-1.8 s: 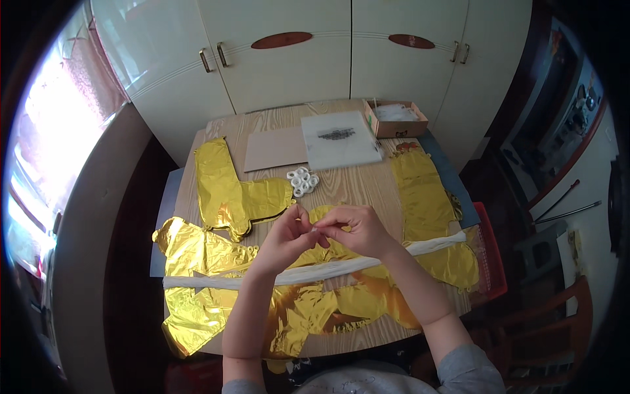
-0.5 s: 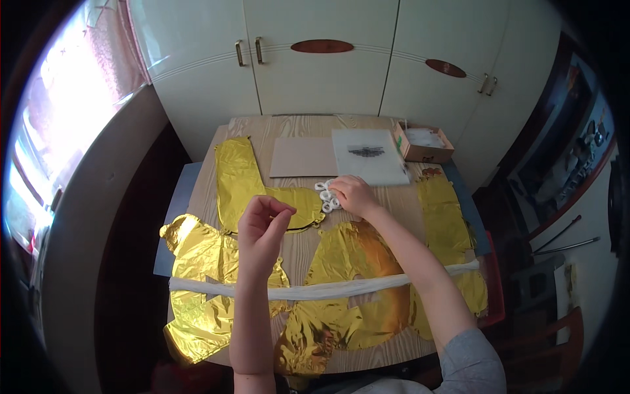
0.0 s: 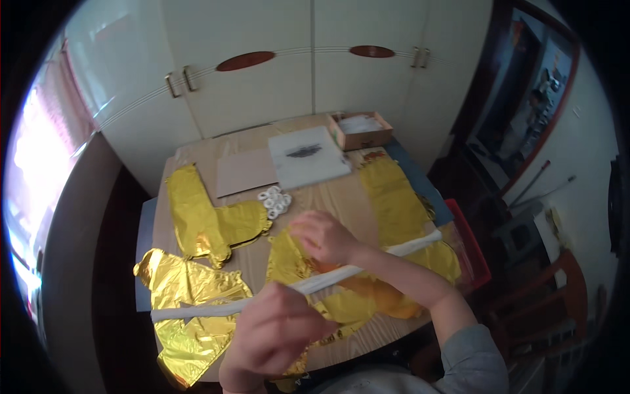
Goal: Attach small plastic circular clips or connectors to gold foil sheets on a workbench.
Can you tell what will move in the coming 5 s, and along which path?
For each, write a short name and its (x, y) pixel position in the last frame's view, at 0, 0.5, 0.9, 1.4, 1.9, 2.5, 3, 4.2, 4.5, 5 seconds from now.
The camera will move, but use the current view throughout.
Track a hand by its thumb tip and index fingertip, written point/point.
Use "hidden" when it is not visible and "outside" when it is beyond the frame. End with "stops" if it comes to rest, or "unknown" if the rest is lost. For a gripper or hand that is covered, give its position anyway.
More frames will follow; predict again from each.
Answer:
white ribbon coil: hidden hidden hidden hidden hidden (305, 259) (311, 251) (285, 235) (253, 226) (263, 214)
left hand: (317, 339)/(322, 329) outside outside outside (292, 254)/(285, 239) (304, 268)/(299, 262) (295, 249)/(302, 252) (280, 239)/(284, 242) (244, 239)/(256, 220) (261, 233)/(266, 214)
right hand: (305, 238)/(296, 233) (358, 302)/(351, 291) (355, 304)/(351, 291) (311, 274)/(312, 271) (302, 279)/(305, 274) (313, 259)/(306, 252) (315, 267)/(299, 267) (302, 271)/(299, 271) (296, 266)/(298, 264) (297, 266)/(296, 267)

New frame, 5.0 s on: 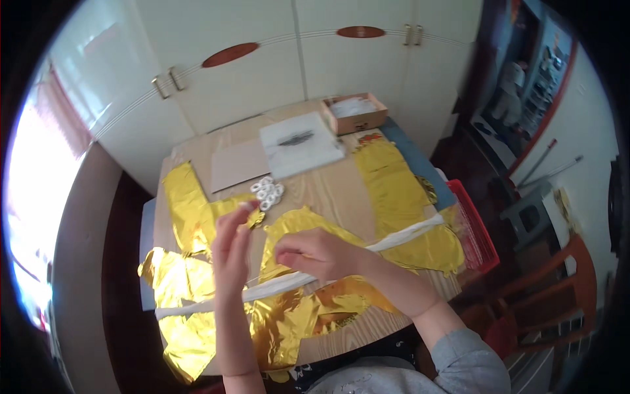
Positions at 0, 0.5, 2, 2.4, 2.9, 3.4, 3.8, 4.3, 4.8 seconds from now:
white ribbon coil: (246, 208) (282, 251) (270, 218) (278, 222) (288, 249) (277, 223) (281, 222) (295, 240) hidden
left hand: (245, 228)/(250, 207) (269, 249)/(278, 252) (265, 229)/(279, 225) (276, 236)/(282, 231) (278, 252)/(288, 247) (275, 238)/(283, 232) (278, 241)/(287, 221) (296, 249)/(298, 242) (287, 258)/(294, 255)
right hand: (282, 259)/(283, 260) (293, 246)/(293, 248) (287, 251)/(290, 252) (292, 248)/(292, 247) (299, 231)/(298, 227) (290, 251)/(291, 247) (289, 245)/(292, 240) (299, 232)/(304, 224) (299, 258)/(284, 253)

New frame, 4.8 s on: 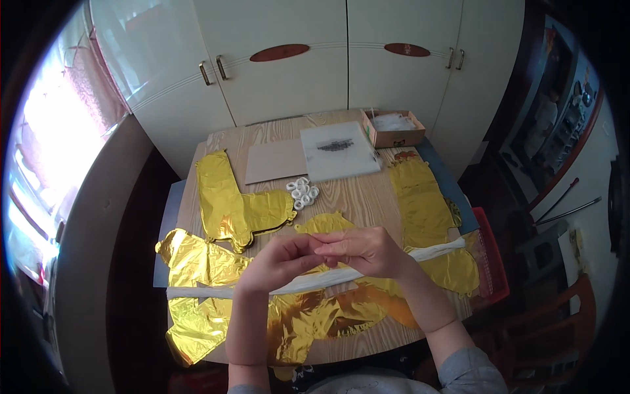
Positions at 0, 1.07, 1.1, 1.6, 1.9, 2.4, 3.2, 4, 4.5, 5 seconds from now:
white ribbon coil: hidden (311, 253) (311, 253) (306, 247) (304, 244) (314, 190) (305, 184) hidden hidden hidden
left hand: (322, 256)/(329, 254) (311, 264)/(312, 249) (310, 263)/(309, 247) (301, 249)/(294, 233) (301, 246)/(293, 232) (277, 211)/(272, 208) (267, 211)/(265, 210) (307, 254)/(307, 248) (311, 274)/(308, 268) (307, 268)/(304, 267)
right hand: (333, 258)/(321, 251) (329, 259)/(324, 256) (329, 259)/(323, 257) (313, 258)/(304, 247) (310, 250)/(304, 245) (316, 191)/(316, 190) (308, 186)/(306, 184) (325, 270)/(325, 266) (323, 272)/(322, 267) (327, 264)/(329, 267)

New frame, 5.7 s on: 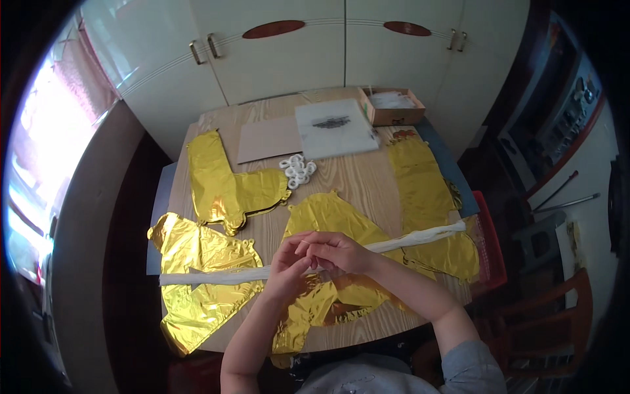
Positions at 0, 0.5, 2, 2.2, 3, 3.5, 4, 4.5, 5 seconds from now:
white ribbon coil: (313, 260) (297, 258) (300, 252) (296, 259) (288, 235) (300, 266) (292, 242) (306, 260) (297, 240)
left hand: (310, 261)/(312, 240) (259, 250)/(264, 244) (285, 248)/(293, 249) (280, 264)/(287, 263) (285, 245)/(291, 240) (294, 265)/(303, 261) (287, 251)/(295, 244) (296, 262)/(304, 259) (292, 252)/(302, 249)
right hand: (311, 247)/(301, 254) (315, 253)/(310, 255) (313, 272)/(312, 270) (310, 256)/(309, 254) (312, 260)/(311, 259) (311, 255)/(313, 254) (308, 265)/(311, 264) (315, 251)/(316, 251) (310, 263)/(311, 261)

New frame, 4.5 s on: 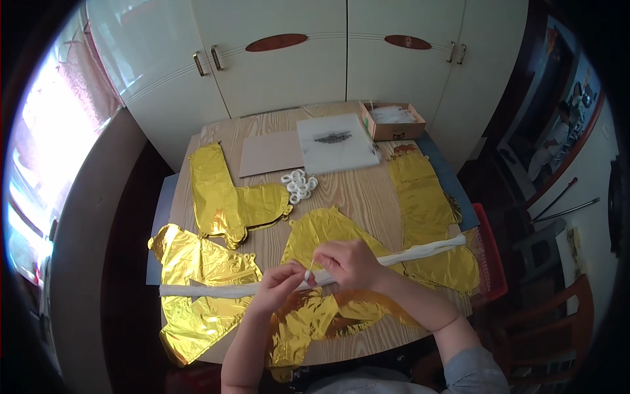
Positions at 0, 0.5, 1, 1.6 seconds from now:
white ribbon coil: (308, 275) (299, 255) (308, 267) (310, 271)
right hand: (317, 266)/(318, 266) (311, 278)/(313, 276) (315, 264)/(316, 263) (316, 262)/(315, 258)

